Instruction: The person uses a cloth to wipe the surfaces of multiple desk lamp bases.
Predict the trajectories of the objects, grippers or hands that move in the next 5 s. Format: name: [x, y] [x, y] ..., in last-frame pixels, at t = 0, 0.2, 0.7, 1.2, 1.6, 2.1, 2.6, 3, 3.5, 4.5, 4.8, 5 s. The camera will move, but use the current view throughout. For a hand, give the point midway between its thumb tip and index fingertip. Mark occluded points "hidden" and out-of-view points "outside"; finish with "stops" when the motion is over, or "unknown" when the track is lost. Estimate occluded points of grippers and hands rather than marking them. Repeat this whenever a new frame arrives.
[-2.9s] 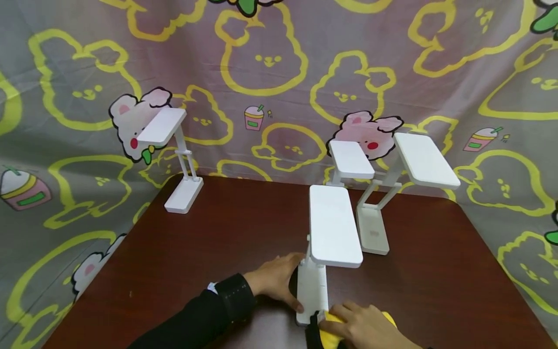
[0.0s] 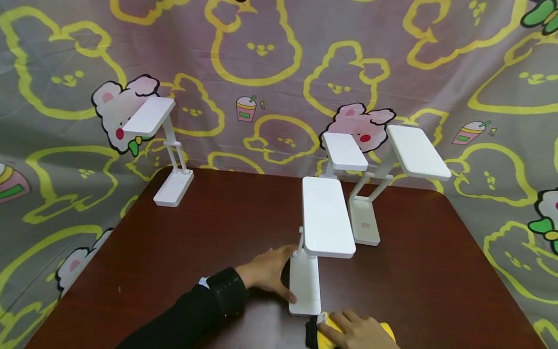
yellow and black cloth: [342, 333] [318, 335] [334, 334] [332, 286] [329, 305] [321, 275] [321, 279] [327, 314] [332, 275] [333, 278] [337, 307] [344, 330]
right hand: [315, 342] [289, 343] [305, 345] [316, 283] [310, 302] [306, 269] [305, 273] [307, 311] [324, 272] [325, 272] [324, 305] [320, 338]

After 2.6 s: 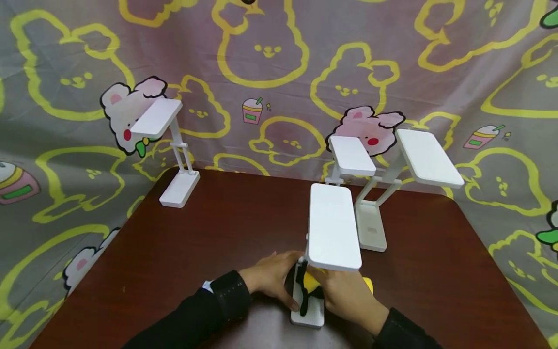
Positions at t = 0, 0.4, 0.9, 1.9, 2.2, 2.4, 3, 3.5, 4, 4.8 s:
white folding desk lamp: [322, 253] [323, 251] [322, 250] [322, 252] [321, 252] [321, 252] [318, 251] [283, 215] [288, 183] [292, 175]
yellow and black cloth: [326, 285] [332, 321] [338, 281] [339, 283] [342, 314] [350, 337] [347, 334] [413, 297] [442, 292] [431, 288]
left hand: [299, 279] [298, 278] [298, 277] [297, 278] [297, 278] [298, 278] [300, 279] [271, 246] [279, 214] [228, 197]
right hand: [310, 278] [311, 317] [329, 277] [330, 277] [329, 311] [324, 345] [335, 338] [408, 294] [440, 291] [431, 289]

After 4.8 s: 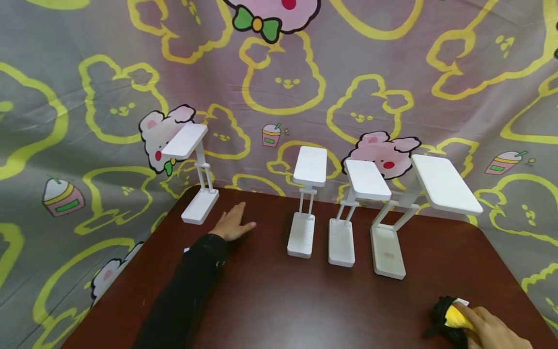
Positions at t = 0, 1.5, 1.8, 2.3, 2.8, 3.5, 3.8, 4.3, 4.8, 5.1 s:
white folding desk lamp: [201, 169] [249, 252] [320, 283] [335, 282] stops
yellow and black cloth: [455, 318] [432, 313] [427, 311] [382, 313] [342, 312] [340, 308] [336, 329] [336, 309] [349, 319] outside
left hand: [245, 214] [248, 307] [306, 338] [317, 336] [311, 307] [309, 310] stops
right hand: [455, 319] [433, 313] [426, 311] [377, 308] [327, 305] [322, 302] [316, 323] [317, 303] [336, 314] outside

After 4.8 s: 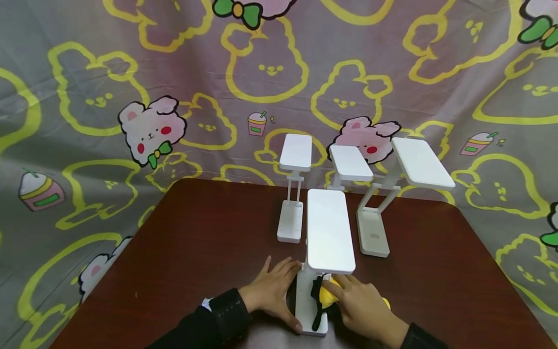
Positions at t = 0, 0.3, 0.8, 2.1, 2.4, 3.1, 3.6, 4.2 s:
yellow and black cloth: [337, 298] [341, 329] [328, 326] [323, 291] [320, 314] [337, 285] [338, 336] [333, 290]
right hand: [326, 293] [314, 333] [301, 332] [307, 287] [303, 310] [328, 268] [332, 328] [330, 286]

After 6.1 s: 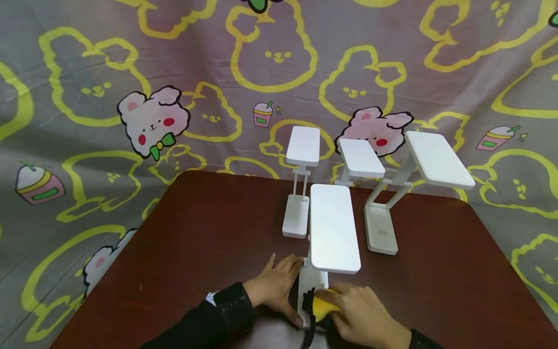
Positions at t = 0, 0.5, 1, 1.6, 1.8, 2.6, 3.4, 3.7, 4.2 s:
white folding desk lamp: [323, 254] [323, 253] [323, 251] [322, 250] [323, 251] [321, 250] [255, 240] [236, 208] [251, 176]
yellow and black cloth: [331, 308] [335, 321] [334, 285] [341, 327] [338, 292] [361, 334] [380, 313] [387, 310] [400, 306]
left hand: [299, 289] [298, 288] [299, 287] [298, 286] [299, 287] [304, 282] [253, 268] [233, 241] [246, 208]
right hand: [317, 304] [314, 316] [321, 282] [327, 322] [325, 288] [354, 333] [376, 310] [381, 308] [389, 309]

